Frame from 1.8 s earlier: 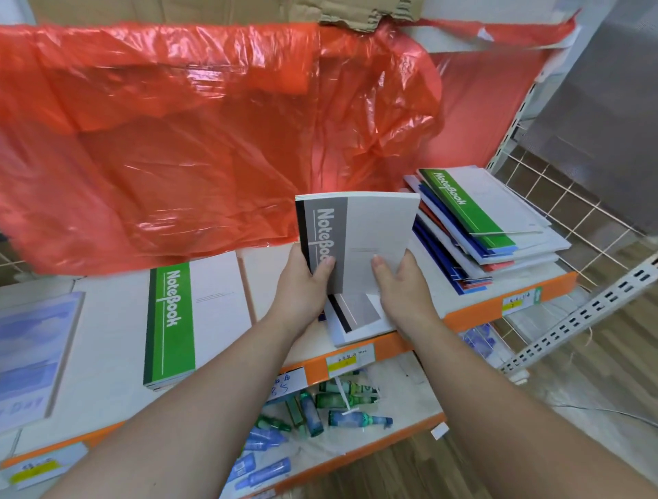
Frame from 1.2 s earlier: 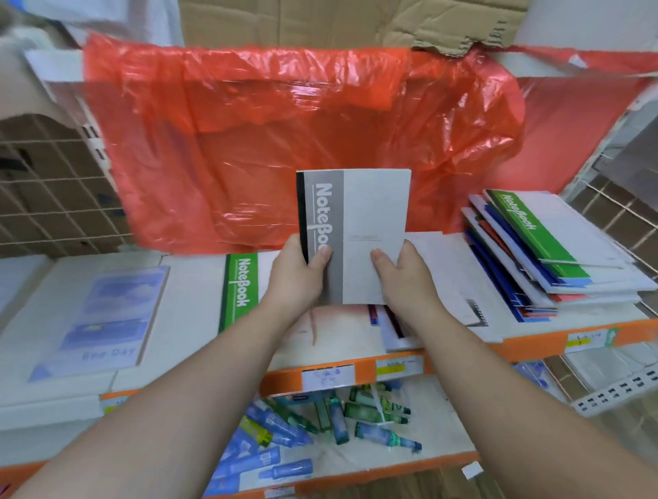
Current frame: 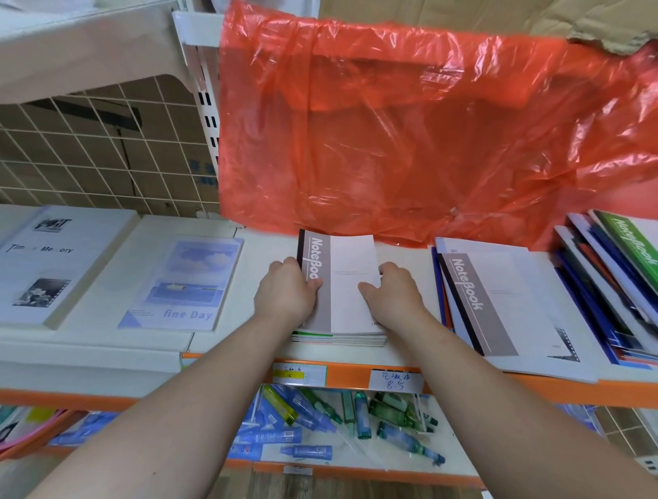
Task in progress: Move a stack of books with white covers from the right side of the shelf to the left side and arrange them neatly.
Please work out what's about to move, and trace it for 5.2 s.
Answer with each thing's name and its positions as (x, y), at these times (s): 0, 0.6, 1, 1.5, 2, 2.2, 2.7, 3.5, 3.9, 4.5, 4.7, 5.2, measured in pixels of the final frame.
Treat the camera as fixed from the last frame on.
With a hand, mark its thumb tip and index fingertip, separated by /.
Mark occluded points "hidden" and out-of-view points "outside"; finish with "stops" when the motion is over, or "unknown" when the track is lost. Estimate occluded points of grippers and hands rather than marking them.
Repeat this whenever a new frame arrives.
gray and white notebook: (493, 302) (493, 302) (493, 302) (493, 302) (493, 302) (505, 300) (473, 292) (529, 277) (507, 250) (346, 274) (344, 280) (342, 285)
left hand: (317, 274)/(297, 274) (317, 279)/(296, 280) (316, 279)/(297, 282) (367, 274)/(353, 258) (434, 309)/(421, 278) (431, 310)/(418, 283) (458, 291)/(455, 301) (469, 279)/(477, 264) (448, 261)/(447, 253) (312, 267)/(299, 267) (312, 274)/(297, 270) (308, 281)/(297, 277)
right hand: (362, 279)/(375, 274) (363, 283)/(377, 282) (363, 284)/(373, 290) (404, 283)/(413, 269) (461, 318)/(476, 302) (470, 332)/(476, 318) (464, 322)/(456, 294) (545, 303)/(539, 303) (529, 287)/(525, 274) (374, 282)/(379, 277) (371, 288)/(380, 283) (369, 293)/(379, 288)

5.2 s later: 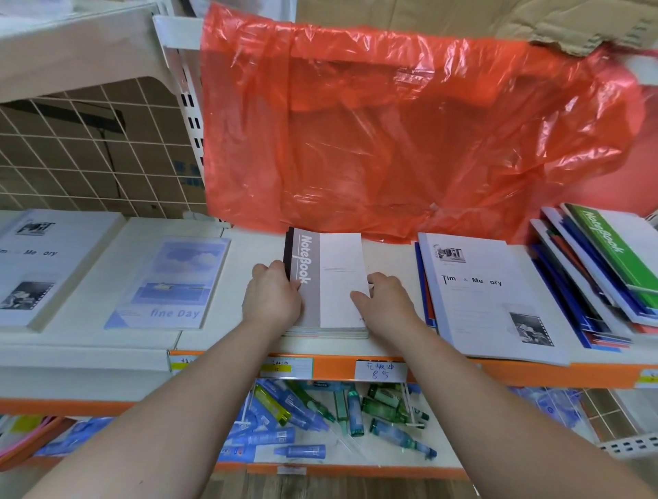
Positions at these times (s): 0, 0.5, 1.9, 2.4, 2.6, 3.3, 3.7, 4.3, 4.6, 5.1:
white Time Memory books: (483, 294) (483, 294) (485, 295) (501, 300) (512, 302) (250, 300) (72, 312) outside (1, 262) (20, 264)
left hand: (294, 277)/(283, 274) (289, 280)/(282, 280) (452, 291)/(433, 288) (457, 293)/(459, 281) (459, 292)/(463, 278) (186, 323)/(185, 299) (2, 336)/(4, 313) outside outside outside
right hand: (354, 287)/(363, 282) (353, 287)/(361, 281) (519, 310)/(531, 313) (547, 308)/(539, 312) (556, 319)/(547, 316) (310, 285)/(292, 285) (144, 294)/(134, 289) (51, 266)/(50, 260) (41, 258)/(57, 260) (52, 265)/(88, 265)

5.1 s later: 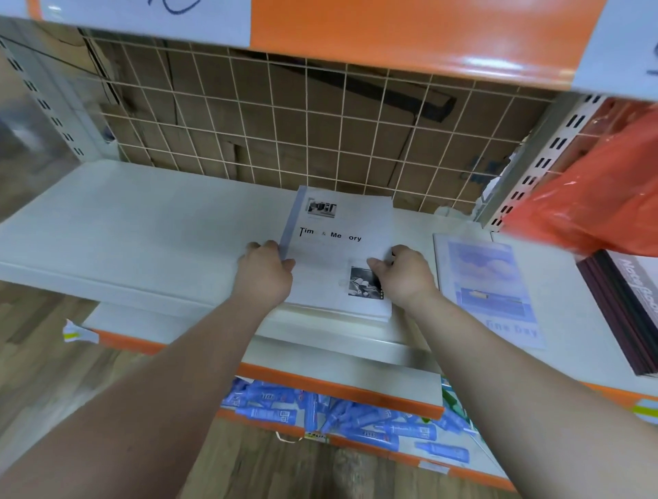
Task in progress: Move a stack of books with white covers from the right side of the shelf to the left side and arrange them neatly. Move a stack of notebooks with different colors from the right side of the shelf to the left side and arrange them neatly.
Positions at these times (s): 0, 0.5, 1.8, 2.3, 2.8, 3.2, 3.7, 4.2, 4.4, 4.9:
left hand: (286, 258)/(275, 256) (285, 262)/(276, 260) (285, 258)/(276, 258) (284, 259)/(273, 259) (374, 263)/(359, 237) (480, 292)/(457, 259) outside outside outside outside
right hand: (371, 256)/(388, 258) (375, 262)/(387, 272) (377, 261)/(388, 271) (377, 258)/(391, 263) (403, 274)/(413, 247) (518, 303)/(522, 279) outside outside outside outside

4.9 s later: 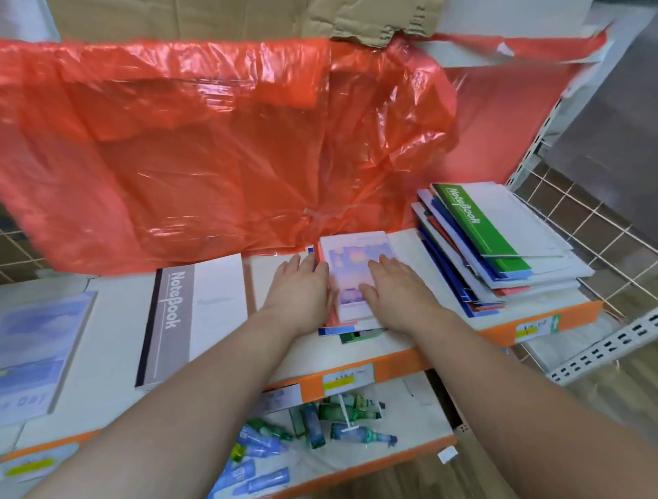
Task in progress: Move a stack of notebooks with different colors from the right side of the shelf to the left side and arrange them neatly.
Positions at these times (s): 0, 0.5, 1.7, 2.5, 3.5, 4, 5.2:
lantern picture notebooks: (358, 272) (362, 275) (230, 274) (4, 361) (21, 356) (20, 357) (7, 360)
left hand: (332, 288)/(319, 268) (350, 282)/(336, 281) (199, 300)/(192, 291) outside outside outside (205, 316)/(194, 294)
right hand: (361, 283)/(371, 259) (384, 283)/(396, 274) (270, 261)/(268, 260) (27, 365)/(65, 348) (44, 355)/(81, 346) (45, 357)/(82, 351) (228, 309)/(248, 282)

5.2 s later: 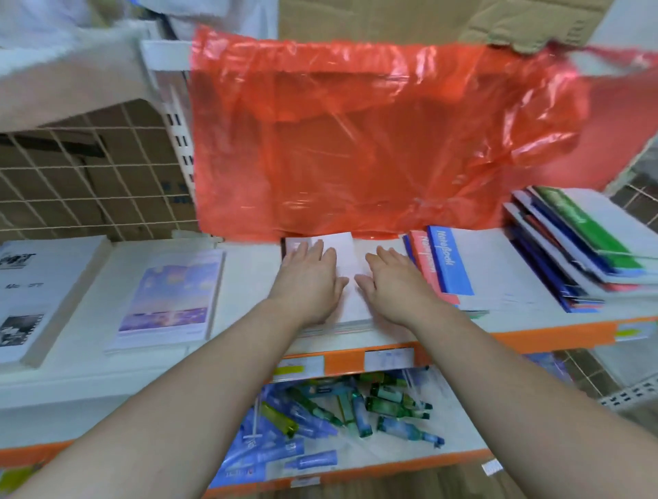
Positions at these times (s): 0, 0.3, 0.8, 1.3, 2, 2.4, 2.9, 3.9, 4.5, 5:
blue and white notebook: (476, 262) (476, 262) (467, 265) (469, 264) (387, 269) (387, 273) (381, 262) (360, 243) hidden hidden
pink and white notebook: (426, 261) (426, 261) (426, 261) (426, 261) (426, 261) (465, 264) (445, 262) (406, 268) (395, 311) (399, 311)
blue and white notebook: (408, 247) (408, 247) (408, 247) (408, 247) (408, 247) (408, 247) (408, 247) (452, 262) (403, 271) (407, 271)
left hand: (343, 275)/(327, 258) (404, 278)/(383, 264) (423, 272)/(404, 250) (424, 259)/(411, 253) (380, 249)/(382, 246) (374, 254)/(374, 249) (410, 250)/(409, 257) (383, 263)/(396, 253) (384, 260)/(388, 256) (389, 259)/(389, 255)
right hand: (359, 273)/(369, 254) (423, 274)/(430, 264) (434, 277)/(446, 261) (451, 267)/(457, 248) (433, 286)/(444, 279) (444, 286)/(443, 277) (419, 276)/(417, 271) (443, 270)/(441, 262) (443, 296)/(463, 283) (474, 287)/(467, 280)

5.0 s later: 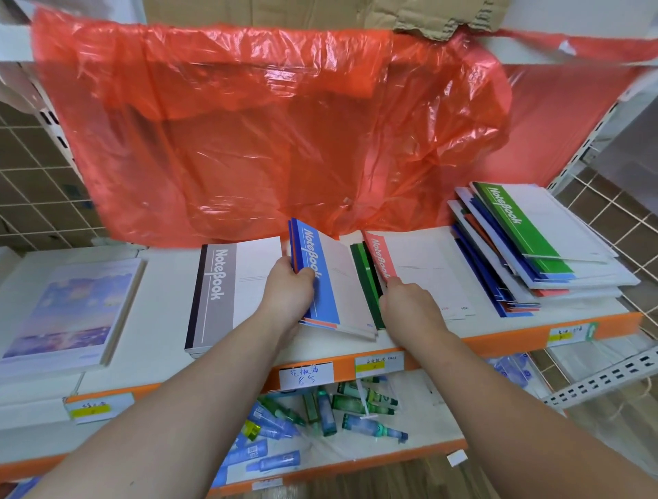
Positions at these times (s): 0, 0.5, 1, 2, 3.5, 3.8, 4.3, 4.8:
blue and white notebook: (333, 279) (332, 320) (364, 310) hidden hidden hidden hidden hidden
pink and white notebook: (411, 272) (346, 267) (380, 242) (405, 239) (245, 283) (248, 289) stops
left hand: (305, 269)/(310, 264) (329, 270)/(328, 264) (352, 257)/(353, 238) (380, 241)/(374, 227) (220, 274)/(198, 274) (221, 279)/(201, 281) (220, 279)/(203, 283) (223, 269)/(201, 266)
right hand: (400, 296)/(396, 287) (347, 295)/(339, 295) (407, 258)/(401, 253) (426, 248)/(429, 241) (261, 274)/(281, 266) (261, 279)/(283, 271) (262, 280)/(282, 276) (270, 270)/(289, 261)

